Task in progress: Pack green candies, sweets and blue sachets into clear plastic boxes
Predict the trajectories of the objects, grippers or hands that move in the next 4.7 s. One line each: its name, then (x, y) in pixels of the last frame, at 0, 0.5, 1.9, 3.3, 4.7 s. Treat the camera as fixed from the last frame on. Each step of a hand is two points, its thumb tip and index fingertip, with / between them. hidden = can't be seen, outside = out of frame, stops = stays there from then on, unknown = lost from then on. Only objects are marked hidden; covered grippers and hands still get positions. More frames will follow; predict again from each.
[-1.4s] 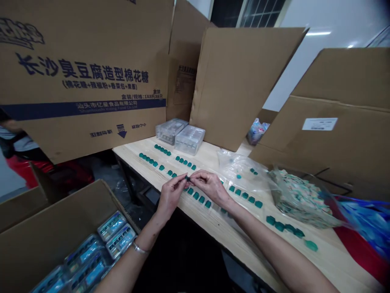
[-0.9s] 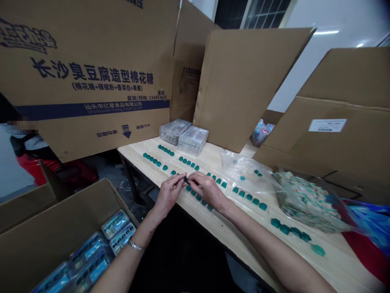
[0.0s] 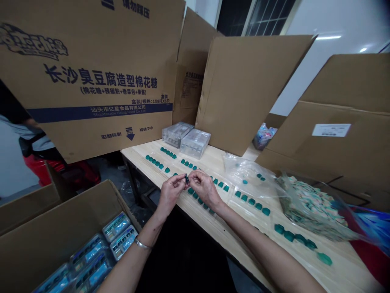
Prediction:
green candy: (187, 179) (187, 179) (180, 177) (171, 173) (172, 173)
left hand: (188, 180)/(187, 176) (186, 182)/(189, 176) (178, 181)/(179, 175) (172, 187)/(176, 187) (180, 196)/(178, 199)
right hand: (190, 179)/(188, 183) (189, 180)/(188, 182) (184, 179)/(182, 180) (169, 172)/(169, 174) (203, 192)/(200, 194)

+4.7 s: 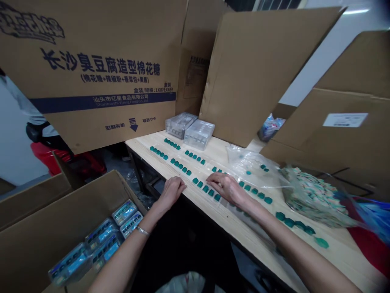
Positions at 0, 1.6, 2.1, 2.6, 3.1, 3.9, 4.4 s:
clear plastic bag with a few green candies: (255, 168) (255, 168) (255, 168) (255, 168) (247, 165) outside outside
thin stack of clear plastic trays: (182, 120) (195, 116) (231, 163) (228, 177) (219, 164) (212, 166) hidden
left hand: (186, 185)/(184, 187) (194, 124)/(192, 122) (231, 181)/(226, 170) (227, 181)/(221, 169) (217, 164)/(207, 162) (209, 163)/(201, 161) unknown

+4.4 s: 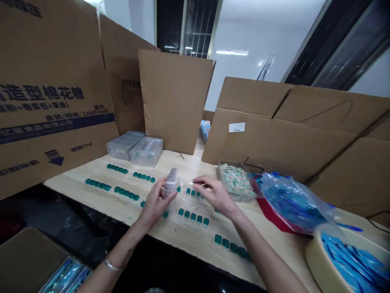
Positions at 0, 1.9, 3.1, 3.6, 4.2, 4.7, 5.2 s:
thin stack of clear plastic trays: hidden (134, 189) (135, 188) (132, 188) (139, 188) (163, 173) (172, 176)
right hand: (200, 185)/(197, 184) (183, 155)/(182, 156) (188, 159)/(189, 157) (191, 158)/(192, 156) (188, 157)/(190, 158) (176, 169)/(175, 168) (178, 177)/(177, 183)

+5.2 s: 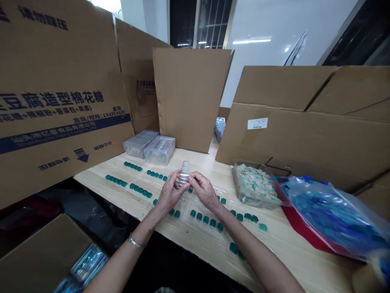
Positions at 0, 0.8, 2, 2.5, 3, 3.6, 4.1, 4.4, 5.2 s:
thin stack of clear plastic trays: (183, 176) (177, 170) (185, 171) (173, 169) (184, 169) (183, 168) (178, 165) (184, 168) (181, 167)
clear plastic tray: hidden hidden hidden hidden hidden hidden (213, 166) (223, 170) (223, 170)
left hand: (188, 184)/(185, 178) (182, 180)/(178, 176) (189, 182)/(185, 177) (178, 173)/(174, 171) (188, 179)/(184, 175) (184, 175)/(183, 173) (180, 174)/(179, 172) (187, 178)/(186, 174) (182, 176)/(182, 171)
right hand: (189, 177)/(189, 183) (208, 171)/(209, 169) (191, 177)/(187, 179) (208, 166)/(205, 168) (191, 174)/(189, 175) (190, 174)/(188, 177) (210, 166)/(210, 166) (188, 175)/(186, 179) (187, 174)/(185, 174)

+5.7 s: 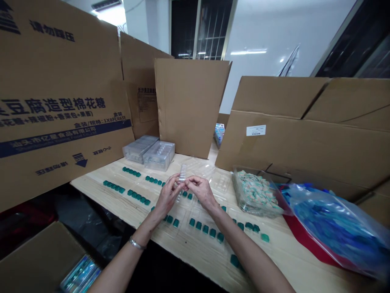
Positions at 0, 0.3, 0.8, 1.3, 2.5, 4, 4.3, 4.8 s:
thin stack of clear plastic trays: (182, 175) (185, 185) (192, 175) (194, 176) hidden hidden hidden hidden
left hand: (184, 184)/(184, 180) (182, 178)/(182, 181) (191, 180)/(195, 171) (193, 181)/(197, 172) unknown
right hand: (185, 181)/(184, 184) (194, 178)/(193, 182) (195, 176)/(191, 178) (196, 178)/(193, 180) (215, 182)/(212, 181) (139, 155)/(137, 152) (138, 158)/(135, 155) (139, 156)/(139, 151)

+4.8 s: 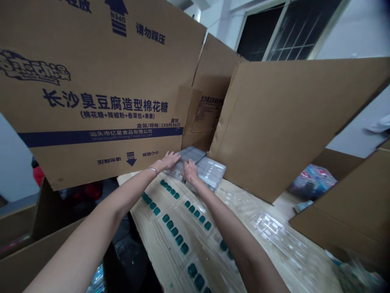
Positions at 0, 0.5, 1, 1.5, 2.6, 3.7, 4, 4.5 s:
thick stack of clear plastic trays: (181, 163) (178, 161) (199, 199) (274, 278) outside (258, 281) outside outside
clear plastic tray: hidden hidden hidden hidden hidden (323, 263) (353, 289) (353, 289)
left hand: (173, 169)/(180, 161) (172, 163)/(175, 156) (195, 188)/(195, 181) (246, 240)/(241, 229) (290, 289)/(246, 228) (249, 250)/(231, 227) (262, 265)/(239, 230) (268, 270)/(241, 232)
right hand: (183, 171)/(184, 164) (178, 168)/(183, 154) (217, 182)/(216, 174) (284, 253)/(277, 218) (302, 287)/(280, 285) (322, 254)/(311, 243) (281, 273)/(262, 264) (277, 267)/(264, 266)

